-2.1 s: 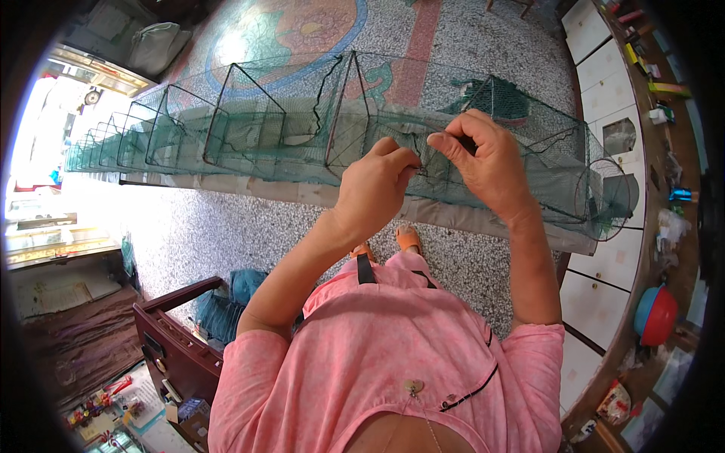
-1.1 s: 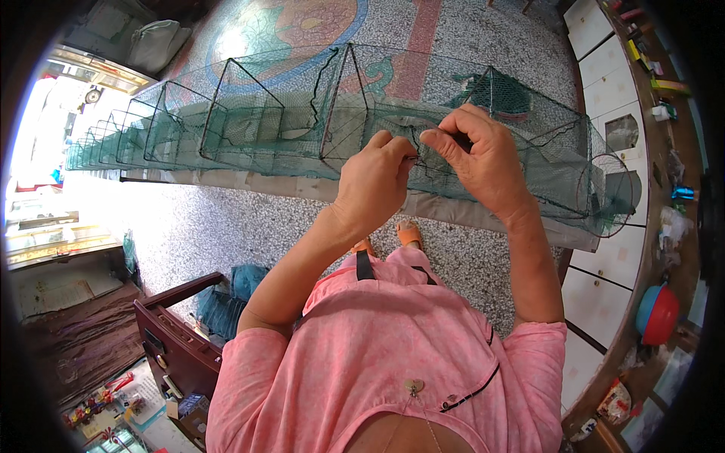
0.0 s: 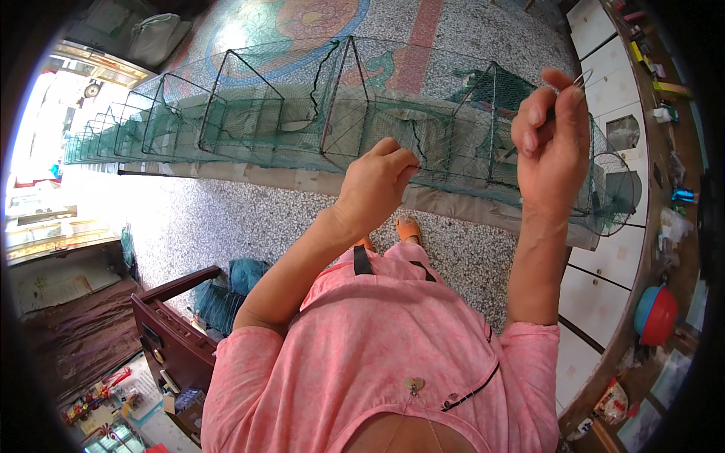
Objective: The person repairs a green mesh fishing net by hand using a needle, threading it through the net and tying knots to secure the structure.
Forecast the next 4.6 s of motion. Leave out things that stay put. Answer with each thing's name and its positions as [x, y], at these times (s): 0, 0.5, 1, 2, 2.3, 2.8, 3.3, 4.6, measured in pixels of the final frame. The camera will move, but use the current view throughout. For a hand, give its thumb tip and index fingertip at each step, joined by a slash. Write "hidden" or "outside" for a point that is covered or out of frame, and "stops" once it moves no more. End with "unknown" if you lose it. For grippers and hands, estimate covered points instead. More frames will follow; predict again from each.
netting needle with dark twine: [563, 97] [484, 71] [464, 143] [443, 201] [432, 184] [420, 161] [427, 153] hidden
left hand: [410, 169]/[413, 165] [413, 165]/[414, 160] [415, 161]/[418, 151] [411, 158]/[410, 157] [411, 156]/[409, 155] [413, 155]/[408, 157] [411, 158]/[411, 157] [420, 192]/[428, 176]
right hand: [578, 93]/[542, 71] [533, 16]/[454, 2] [232, 255]/[218, 249] [431, 200]/[437, 195] [426, 184]/[432, 183] [418, 171]/[425, 157] [445, 148]/[452, 150] [369, 275]/[363, 265]

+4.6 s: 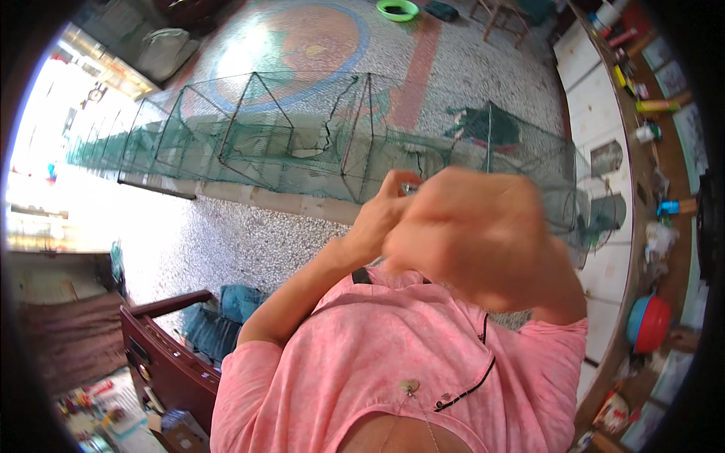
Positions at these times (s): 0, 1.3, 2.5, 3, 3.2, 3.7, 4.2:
netting needle with dark twine: hidden [414, 186] [435, 143] [422, 156] [418, 160] [409, 169] [408, 181]
left hand: [426, 213]/[434, 198] [368, 205]/[376, 205] [409, 188]/[411, 185] [405, 184]/[407, 178] [410, 180]/[412, 171] [361, 200]/[371, 200] [385, 199]/[391, 202]
right hand: [407, 261]/[407, 248] [426, 174]/[426, 173] [442, 84]/[423, 87] unknown

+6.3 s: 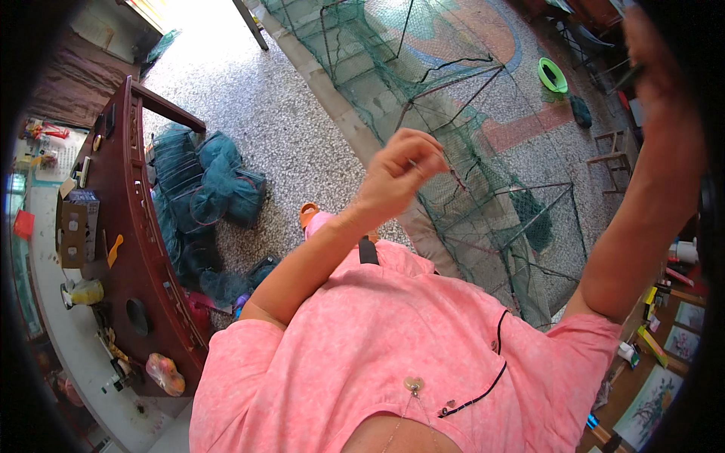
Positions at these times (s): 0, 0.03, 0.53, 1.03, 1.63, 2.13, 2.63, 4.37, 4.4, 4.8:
netting needle with dark twine: [629, 79] [612, 88] [466, 165] [438, 173] [461, 120] [542, 91] [603, 74] [467, 121] [463, 122] [592, 115]
left hand: [437, 164]/[442, 161] [428, 155]/[433, 154] [419, 162]/[423, 171] [418, 166]/[422, 174] [445, 167]/[454, 164] [443, 167]/[453, 165] [439, 161]/[445, 159] [438, 179]/[439, 160] [443, 179]/[445, 165] [432, 149]/[440, 156]
right hand: [608, 32]/[597, 19] [608, 32]/[597, 19] [483, 162]/[486, 161] [446, 177]/[446, 172] [465, 67]/[453, 48] unknown

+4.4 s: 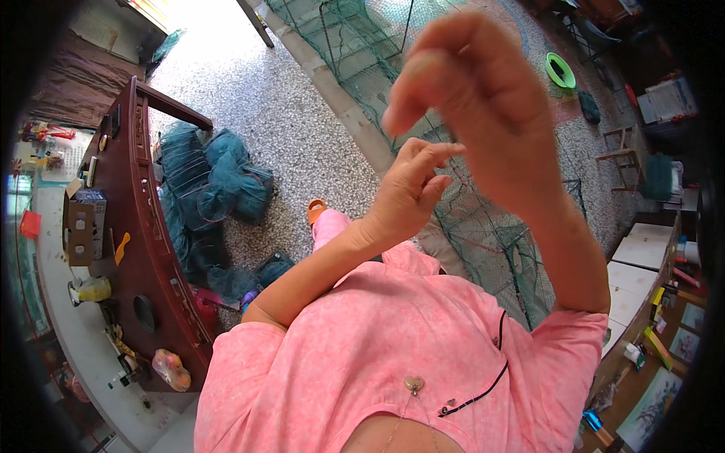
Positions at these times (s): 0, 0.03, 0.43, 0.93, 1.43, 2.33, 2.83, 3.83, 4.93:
netting needle with dark twine: [461, 113] [457, 115] [597, 107] [453, 116] [442, 124] [494, 165] [530, 199] [431, 173] hidden
left hand: [442, 175]/[443, 156] [447, 175]/[448, 161] [434, 145]/[443, 152] [393, 118]/[403, 128] [396, 121]/[403, 131] [427, 151]/[433, 134] [392, 121]/[397, 124] [379, 91]/[388, 97] [397, 108]/[406, 103]
right hand: [431, 70]/[416, 75] [463, 39]/[439, 48] unknown

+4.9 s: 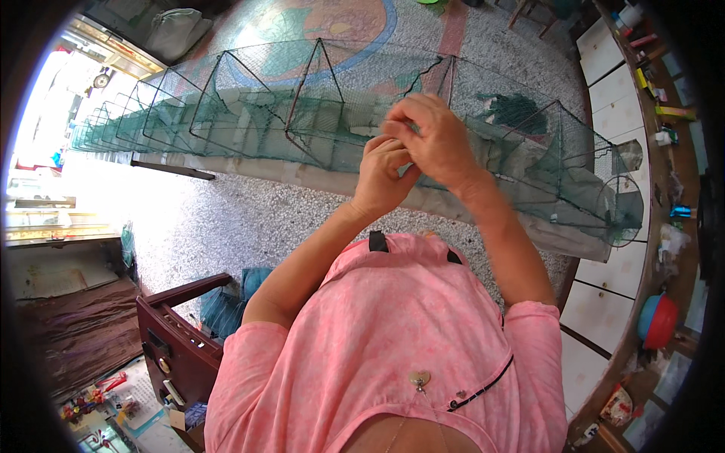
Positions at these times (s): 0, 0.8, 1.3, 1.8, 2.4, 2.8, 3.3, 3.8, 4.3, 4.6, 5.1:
netting needle with dark twine: hidden hidden hidden [452, 20] [319, 108] [315, 120] [291, 147] [266, 101] outside [283, 89] [333, 166]
left hand: [418, 167]/[423, 160] [424, 159]/[418, 131] [322, 163]/[330, 168] [304, 179]/[313, 190] [278, 146]/[287, 150] [284, 138]/[294, 143] [288, 147]/[294, 156] [300, 146]/[291, 140] [304, 137]/[308, 120] [277, 113]/[288, 116] [291, 111]/[293, 117]

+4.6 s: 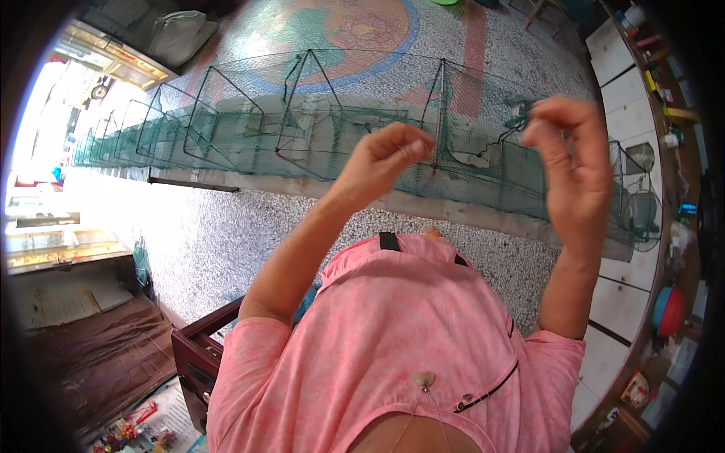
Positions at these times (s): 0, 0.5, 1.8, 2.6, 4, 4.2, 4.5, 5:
netting needle with dark twine: [550, 169] [467, 205] hidden hidden [444, 162] [436, 165] [438, 155] [643, 164]
left hand: [423, 145]/[429, 149] [421, 140]/[420, 147] [395, 131]/[396, 133] [410, 161]/[409, 163] [391, 145]/[394, 156] [390, 145]/[391, 158] [414, 165]/[411, 159] [429, 166]/[431, 164]
right hand: [539, 131]/[540, 120] [454, 197]/[457, 190] [399, 130]/[409, 129] [498, 140]/[513, 133] [428, 166]/[431, 161] [420, 171]/[427, 164] [435, 165]/[445, 149] [688, 171]/[682, 153]

